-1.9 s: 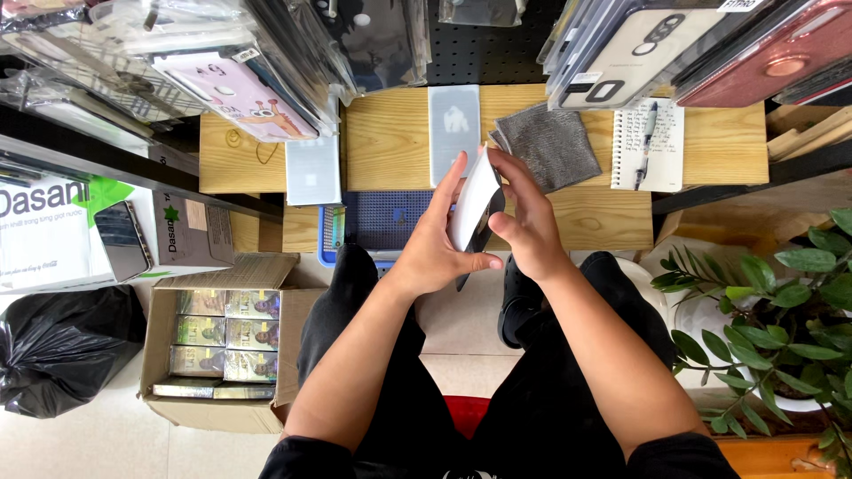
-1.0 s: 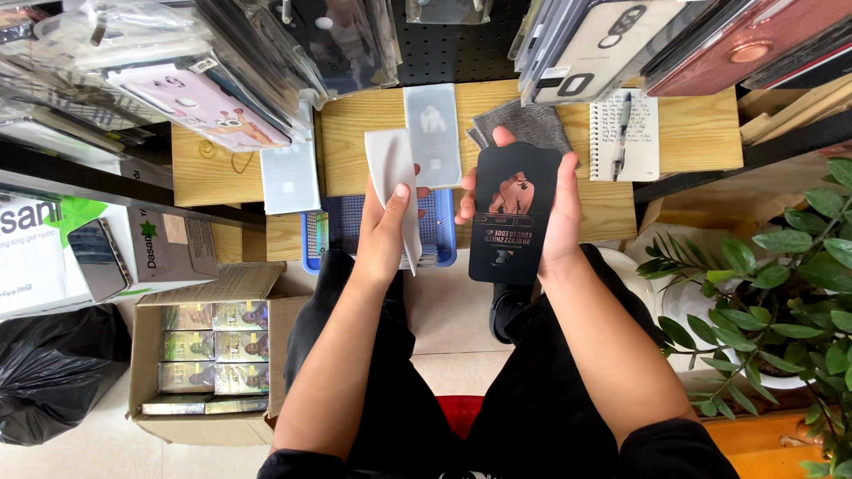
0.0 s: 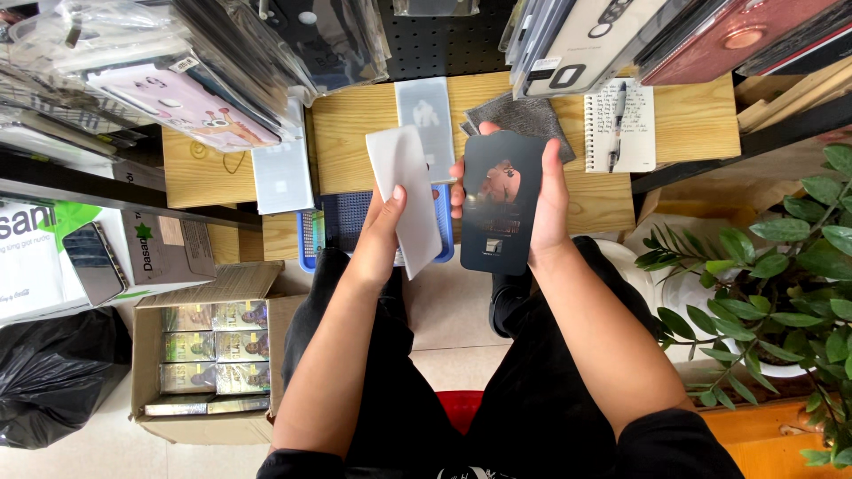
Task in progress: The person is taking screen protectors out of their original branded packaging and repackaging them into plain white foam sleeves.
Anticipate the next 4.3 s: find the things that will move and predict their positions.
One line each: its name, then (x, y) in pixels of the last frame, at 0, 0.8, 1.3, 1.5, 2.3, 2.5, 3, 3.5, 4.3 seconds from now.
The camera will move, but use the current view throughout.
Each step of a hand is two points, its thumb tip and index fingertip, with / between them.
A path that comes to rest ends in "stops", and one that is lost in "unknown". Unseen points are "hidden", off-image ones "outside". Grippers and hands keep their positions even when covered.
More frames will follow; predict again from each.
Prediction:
left hand: (420, 178)/(431, 156) (411, 183)/(433, 161) (415, 181)/(441, 163) (409, 187)/(435, 163) (411, 189)/(433, 163) (408, 192)/(431, 165) (413, 190)/(436, 160) (414, 185)/(437, 158) (416, 183)/(441, 157)

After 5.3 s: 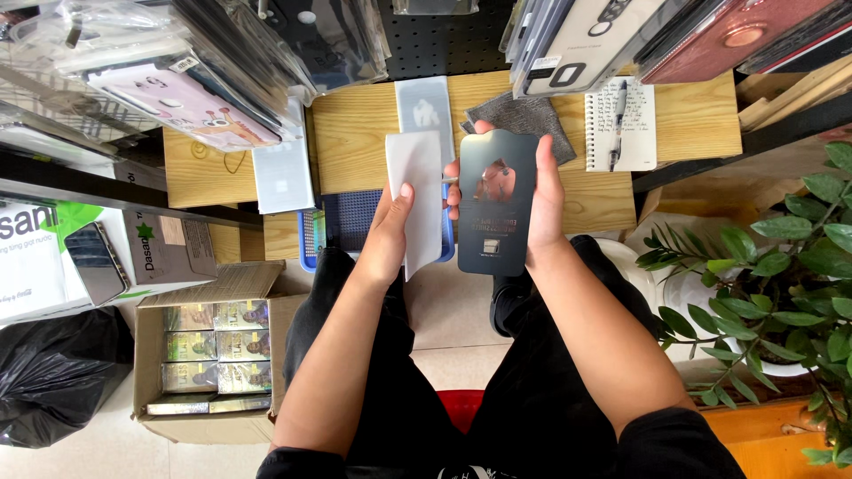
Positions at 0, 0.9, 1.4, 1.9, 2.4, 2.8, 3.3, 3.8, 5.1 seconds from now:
black glass screen protector with gorilla print: (497, 201) (497, 201) (499, 201) (500, 200) (502, 202) (500, 202) (499, 203) (497, 205) (474, 172)
white foam sleeve: (419, 201) (420, 201) (421, 201) (420, 200) (419, 201) (419, 201) (420, 202) (421, 202) (451, 201)
left hand: (426, 178)/(438, 150) (418, 181)/(438, 157) (426, 178)/(444, 156) (424, 177)/(441, 156) (423, 175)/(443, 156) (423, 171)/(444, 154) (424, 177)/(440, 156) (414, 182)/(433, 157) (463, 204)/(461, 167)
right hand: (552, 138)/(476, 127) (550, 137)/(473, 125) (556, 138)/(478, 124) (557, 139)/(481, 125) (558, 141)/(481, 126) (558, 140)/(482, 126) (558, 143)/(480, 128) (549, 139)/(476, 128) (458, 170)/(485, 137)

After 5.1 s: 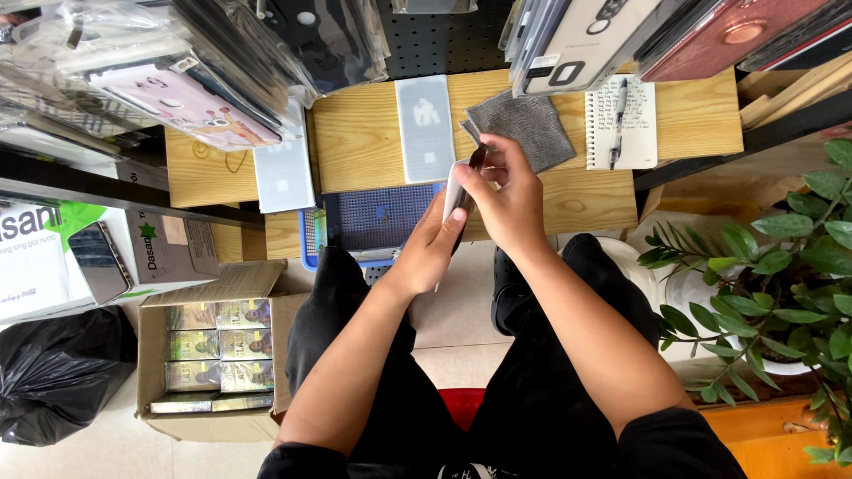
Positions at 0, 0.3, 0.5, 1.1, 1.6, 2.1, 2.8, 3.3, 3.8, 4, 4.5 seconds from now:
black glass screen protector with gorilla print: (474, 170) (457, 200) (453, 205) (395, 176) (400, 175) (384, 175) (457, 215) (470, 223) (545, 192) (579, 183) (559, 190)
white foam sleeve: (451, 200) (418, 219) (413, 224) (360, 196) (363, 197) (354, 205) (427, 217) (433, 242) (458, 234) (457, 234) (473, 273)
left hand: (463, 203)/(461, 165) (426, 191)/(475, 184) (423, 191)/(480, 188) (352, 173)/(414, 159) (358, 178)/(421, 165) (338, 169)/(421, 157) (430, 214)/(470, 204) (437, 193)/(502, 218) (466, 216)/(469, 226) (458, 226)/(448, 235) (486, 252)/(468, 269)
right hand: (458, 169)/(485, 136) (512, 153)/(494, 121) (501, 198)/(484, 128) (409, 289)/(378, 238) (399, 288)/(370, 239) (433, 266)/(404, 211) (455, 222)/(446, 152) (540, 156)/(485, 126) (633, 114)/(560, 95) (683, 104)/(614, 87) (643, 105)/(572, 106)

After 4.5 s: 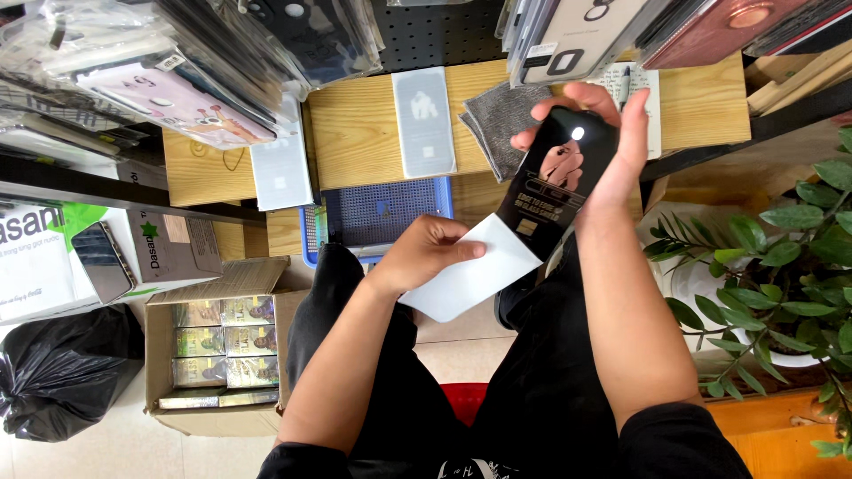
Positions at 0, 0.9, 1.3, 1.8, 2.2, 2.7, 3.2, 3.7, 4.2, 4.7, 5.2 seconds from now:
white foam sleeve: (471, 269) (402, 165) (407, 199) (393, 209) (393, 211) (399, 208) (420, 203) (416, 202) (429, 149) (368, 188) (394, 205)
left hand: (485, 247)/(467, 265) (372, 170)/(366, 161) (418, 191)/(386, 195) (424, 197)/(392, 204) (421, 191)/(390, 206) (422, 187)/(392, 197) (411, 196)/(397, 185) (409, 196)/(401, 178) (352, 160)/(357, 145) (377, 168)/(415, 151) (402, 182)/(425, 184)
right hand: (644, 94)/(569, 96) (453, 187)/(462, 184) (457, 183)/(472, 187) (451, 190)/(474, 193) (451, 189)/(472, 194) (455, 186)/(477, 183) (470, 184)/(467, 170) (471, 181)/(466, 170) (494, 147)/(488, 137) (409, 244)/(401, 178) (461, 154)/(467, 105)

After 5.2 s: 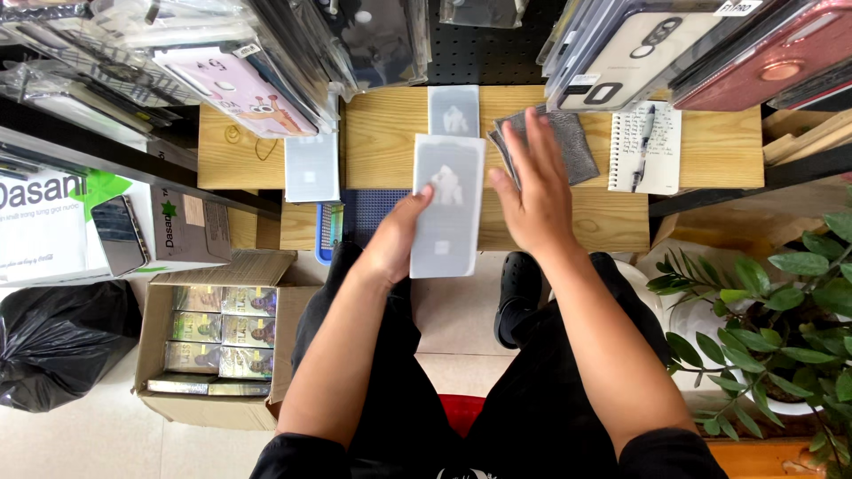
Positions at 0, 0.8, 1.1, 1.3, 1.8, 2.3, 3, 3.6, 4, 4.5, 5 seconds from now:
white foam sleeve: (446, 205) (328, 155) (330, 131) (318, 157) stops
black glass screen protector with gorilla print: hidden hidden hidden hidden hidden (429, 179) (417, 160) (563, 194) (593, 190) (495, 241) (490, 237)
white foam sleeve: (454, 113) (454, 113) (454, 113) (482, 151) (426, 268) hidden (369, 259) (613, 263) (629, 273) (531, 253) (487, 193)
left hand: (434, 189)/(453, 193) (300, 149)/(281, 138) (343, 158)/(298, 135) (361, 164)/(310, 129) (374, 171)/(436, 155) (392, 182)/(463, 172) (382, 180)/(452, 165) (494, 269)/(540, 248) (493, 243)/(548, 275) (458, 212)/(524, 237) (449, 221)/(526, 252)
right hand: (494, 168)/(505, 123) (446, 212)/(441, 194) (447, 209)/(443, 170) (461, 193)/(450, 172) (451, 240)/(436, 232) (439, 251)/(440, 253) (452, 268)/(454, 249) (643, 176)/(582, 116) (689, 146)/(633, 99) (563, 188)/(504, 157) (560, 156)/(539, 140)

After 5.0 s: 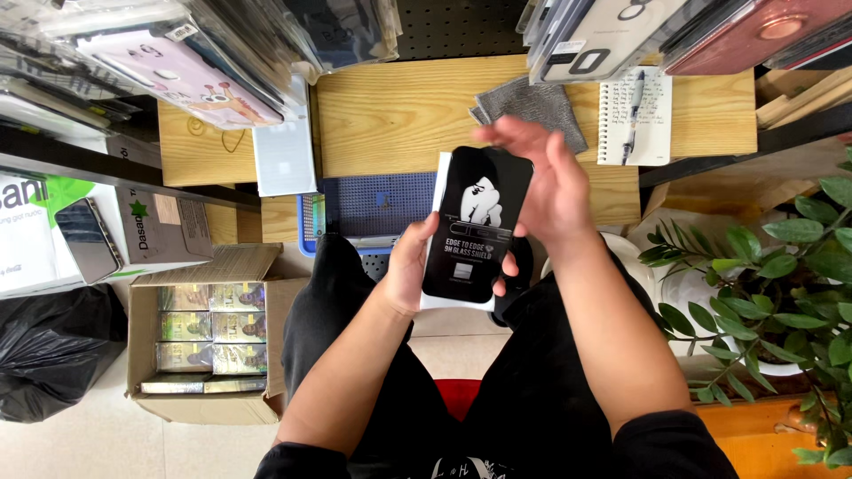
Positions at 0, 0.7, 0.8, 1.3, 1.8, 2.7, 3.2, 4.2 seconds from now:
black glass screen protector with gorilla print: (477, 224) (461, 200) (466, 201) (475, 211) (479, 216) (423, 180) (408, 173) (390, 167)
white foam sleeve: (435, 233) (416, 206) (424, 200) (437, 189) (445, 183) (378, 152) (358, 143) (337, 137)
left hand: (432, 209)/(515, 237) (409, 198)/(490, 209) (418, 195)/(497, 208) (434, 198)/(503, 197) (433, 205)/(501, 205) (379, 181)/(438, 165) (361, 178)/(424, 159) (346, 173)/(409, 157)
right hand: (547, 131)/(524, 115) (541, 159)/(511, 134) (538, 164)/(520, 124) (527, 170)/(525, 137) (550, 197)/(542, 134) (444, 264)/(419, 197) (453, 269)/(436, 196) (398, 315)/(368, 255)

